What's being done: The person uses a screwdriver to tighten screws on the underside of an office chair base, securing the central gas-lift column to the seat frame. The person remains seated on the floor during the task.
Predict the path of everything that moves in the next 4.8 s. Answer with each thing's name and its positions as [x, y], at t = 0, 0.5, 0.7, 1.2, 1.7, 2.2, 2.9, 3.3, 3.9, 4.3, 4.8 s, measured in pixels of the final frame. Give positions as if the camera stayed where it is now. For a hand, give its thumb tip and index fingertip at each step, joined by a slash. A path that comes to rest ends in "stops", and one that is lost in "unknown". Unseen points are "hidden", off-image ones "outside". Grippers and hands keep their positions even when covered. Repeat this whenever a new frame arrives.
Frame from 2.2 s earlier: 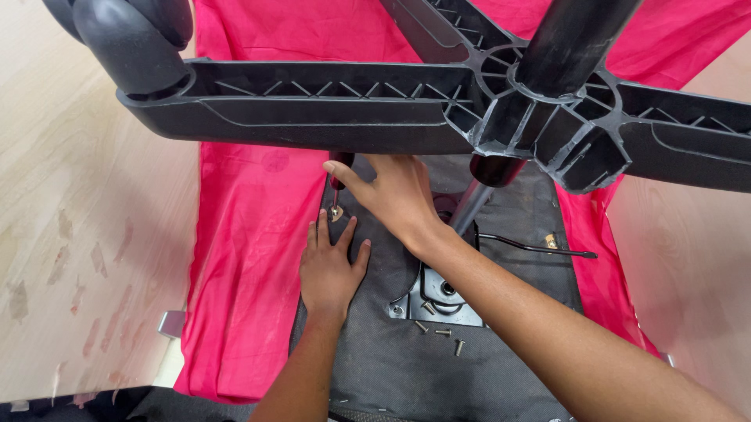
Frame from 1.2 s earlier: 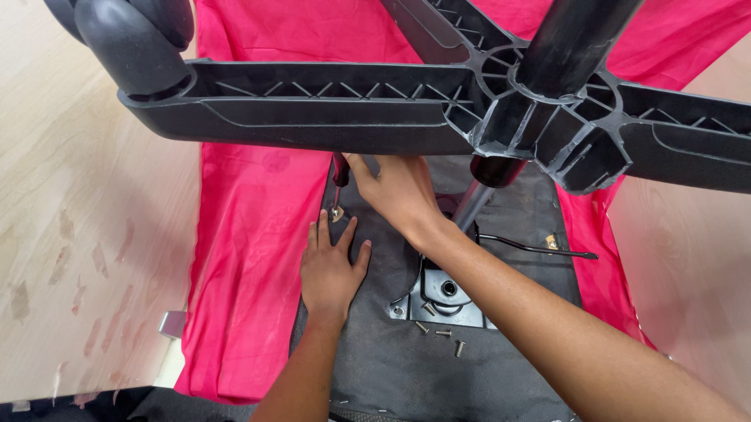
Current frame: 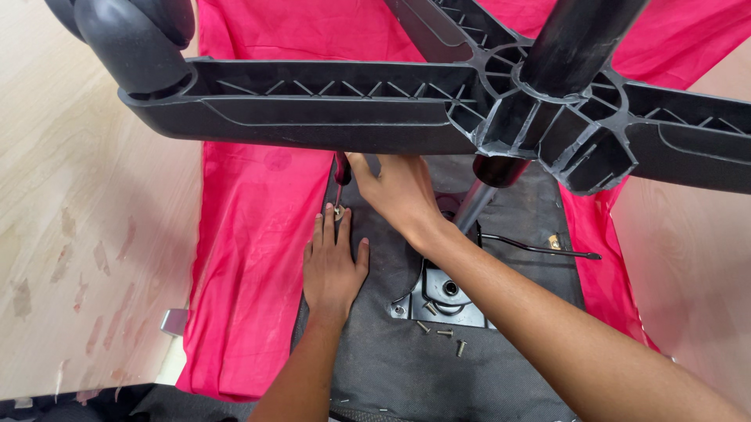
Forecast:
right hand: [344, 150]/[351, 141] [343, 158]/[352, 150] [344, 149]/[354, 137] [345, 152]/[353, 146] [342, 158]/[350, 149] [332, 164]/[347, 156] [327, 164]/[346, 148] [329, 165]/[349, 160] [337, 157]/[345, 149] [339, 160]/[350, 156] [353, 153]/[356, 148]

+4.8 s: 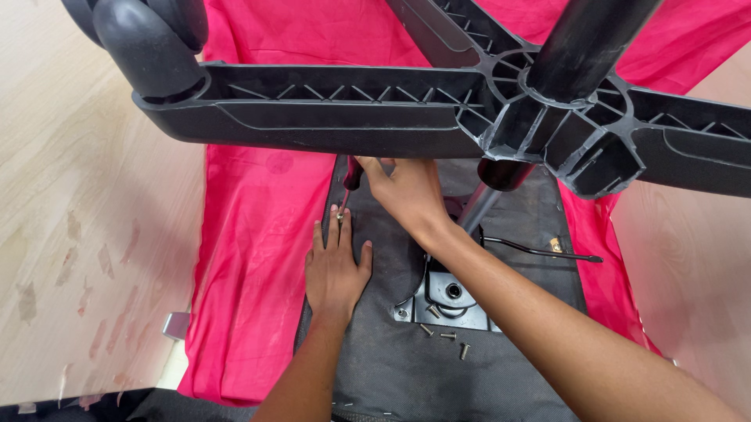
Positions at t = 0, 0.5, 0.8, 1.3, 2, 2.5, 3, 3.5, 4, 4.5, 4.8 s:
red and black screwdriver: [352, 179] [393, 177] [407, 191] [424, 200] [406, 218] [357, 249] [345, 254] [340, 253] [337, 256] [326, 258] [326, 258]
metal screw: [339, 217] [373, 238] [385, 252] [443, 327] [430, 335] [430, 335] hidden hidden hidden hidden hidden
left hand: [367, 242]/[342, 210] [374, 250]/[376, 241] [377, 260]/[382, 250] [436, 329]/[436, 317] [357, 281]/[350, 267] [332, 280]/[318, 280] [326, 289]/[318, 284] stops
right hand: [358, 154]/[361, 150] [397, 149]/[405, 141] [417, 172]/[430, 146] [435, 189]/[438, 162] [414, 203]/[416, 176] [360, 237]/[356, 208] [350, 241]/[347, 210] [343, 240]/[340, 213] [329, 247]/[331, 215] [313, 259]/[323, 223] [312, 261]/[322, 224]

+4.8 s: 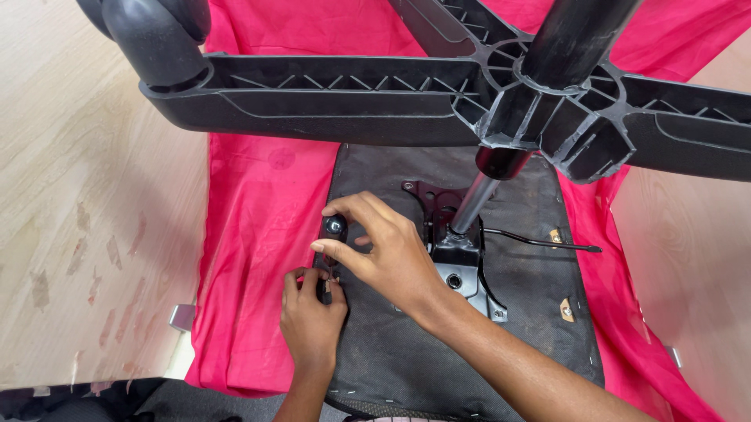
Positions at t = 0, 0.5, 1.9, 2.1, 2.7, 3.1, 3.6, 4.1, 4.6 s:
right hand: [315, 248]/[324, 213] [307, 264]/[301, 231] [323, 248]/[313, 218] [321, 257]/[322, 235] [309, 244]/[300, 213] [313, 243]/[300, 217] [304, 267]/[309, 228] [314, 247]/[311, 222] [316, 249]/[305, 218]

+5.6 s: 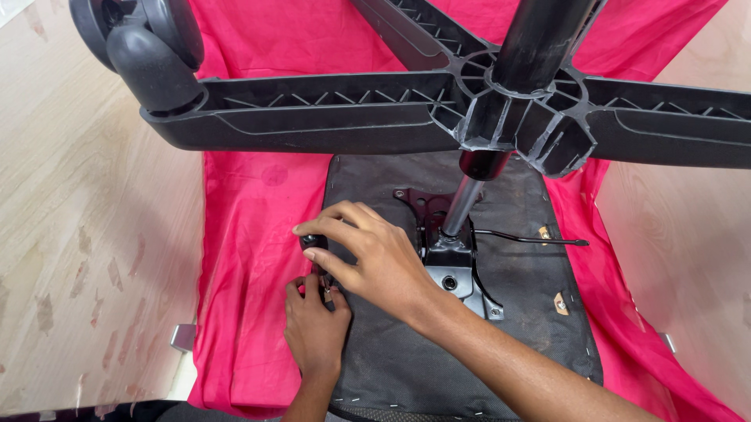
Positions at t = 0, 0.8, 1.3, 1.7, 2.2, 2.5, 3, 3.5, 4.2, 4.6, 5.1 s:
right hand: [309, 258]/[302, 232] [312, 244]/[302, 215] [305, 250]/[296, 221] [305, 251]/[297, 217] [309, 256]/[303, 221] [306, 249]/[296, 217] [308, 260]/[305, 229] [305, 253]/[295, 221] [310, 249]/[306, 224] [310, 251]/[299, 216] [308, 246]/[298, 216]

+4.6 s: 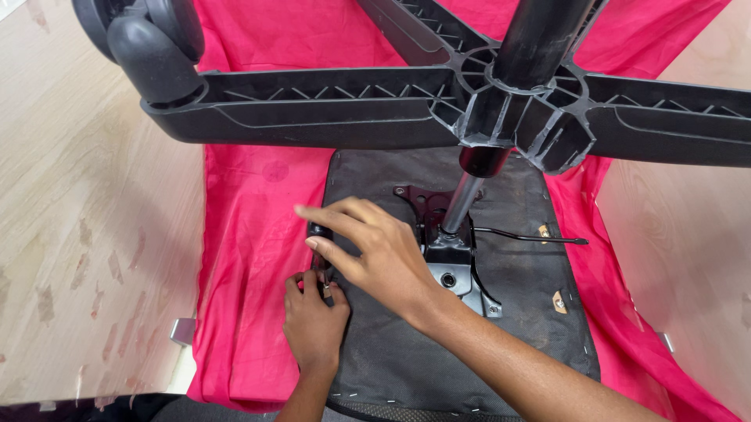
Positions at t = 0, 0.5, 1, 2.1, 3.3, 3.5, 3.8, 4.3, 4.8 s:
right hand: [312, 248]/[301, 212] [310, 242]/[300, 212] [314, 248]/[316, 218] [312, 251]/[311, 218] [310, 248]/[299, 224] [306, 256]/[297, 218] [311, 239]/[301, 207] [314, 250]/[309, 221] [313, 241]/[301, 202]

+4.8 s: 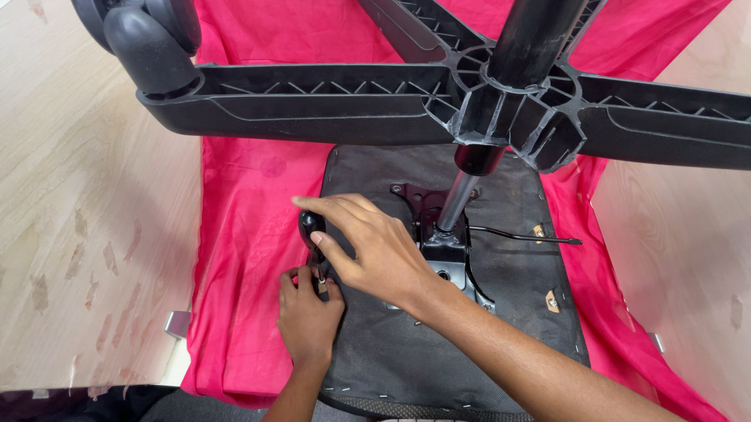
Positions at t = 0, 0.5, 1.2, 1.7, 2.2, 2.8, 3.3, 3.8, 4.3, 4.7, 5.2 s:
red and black screwdriver: [315, 240] [318, 244] [319, 246] [316, 240] [316, 244] [310, 244] [306, 245] [305, 253] [313, 245] stops
right hand: [310, 238]/[298, 200] [312, 245]/[311, 217] [310, 251]/[307, 224] [311, 245]/[296, 208] [305, 244]/[293, 214] [302, 242]/[289, 212] [294, 253]/[289, 219] [296, 264]/[293, 229] [307, 246]/[290, 210] [308, 245]/[296, 205] [306, 257]/[295, 225]

